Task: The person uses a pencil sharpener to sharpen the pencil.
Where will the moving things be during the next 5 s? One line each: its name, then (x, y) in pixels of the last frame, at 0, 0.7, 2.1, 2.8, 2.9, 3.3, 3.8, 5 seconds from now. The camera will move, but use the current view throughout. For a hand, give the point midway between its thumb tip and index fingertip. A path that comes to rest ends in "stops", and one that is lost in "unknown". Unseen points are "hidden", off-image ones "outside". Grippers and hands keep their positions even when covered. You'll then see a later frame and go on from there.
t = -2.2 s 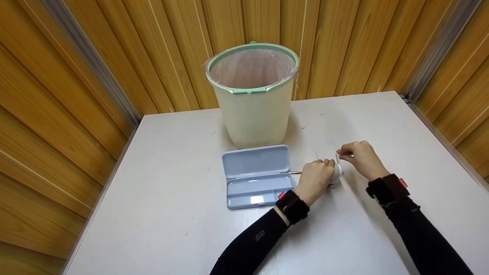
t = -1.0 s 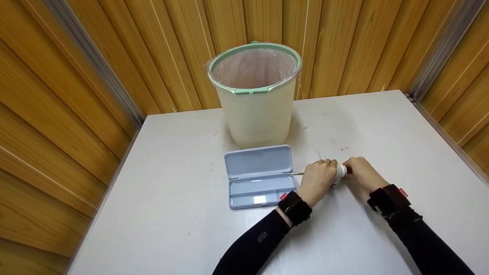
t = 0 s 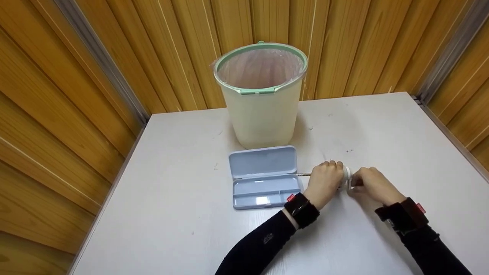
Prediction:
right hand: (353, 193) (359, 194) (360, 173) (357, 163) (357, 163) (356, 161) (354, 160) (350, 166)

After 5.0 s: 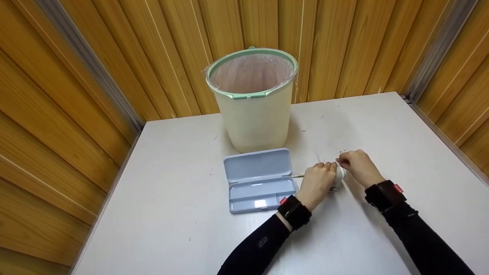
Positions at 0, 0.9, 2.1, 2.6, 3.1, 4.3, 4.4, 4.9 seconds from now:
right hand: (343, 166) (346, 183) (353, 195) (356, 184) (354, 174) (349, 160) stops

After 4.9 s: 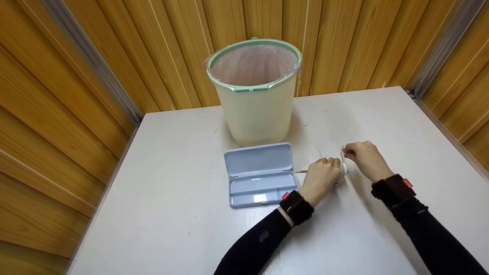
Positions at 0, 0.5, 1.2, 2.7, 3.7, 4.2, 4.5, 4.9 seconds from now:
right hand: (347, 156) (346, 159) (346, 169) (348, 186) (355, 191) (359, 184) (359, 179) (358, 176)

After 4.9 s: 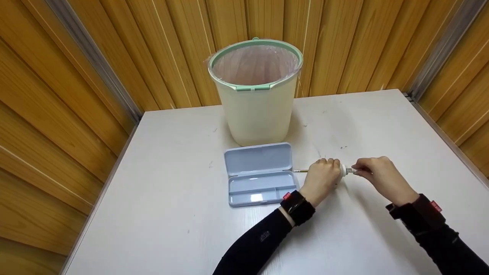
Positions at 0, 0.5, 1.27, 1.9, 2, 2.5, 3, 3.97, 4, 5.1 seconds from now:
right hand: (357, 176) (356, 169) (353, 160) (349, 157) (349, 156) (347, 158) (345, 162) (347, 179) (347, 179) (350, 191)

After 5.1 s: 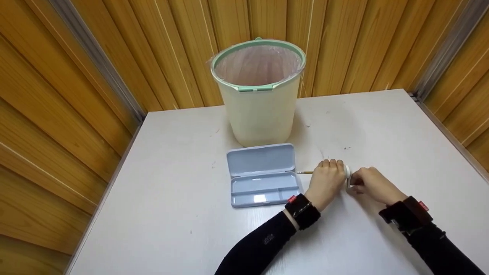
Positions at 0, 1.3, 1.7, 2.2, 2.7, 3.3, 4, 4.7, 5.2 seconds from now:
right hand: (354, 193) (362, 178) (359, 169) (353, 159) (351, 159) (350, 161) (349, 164) (350, 167) (350, 172)

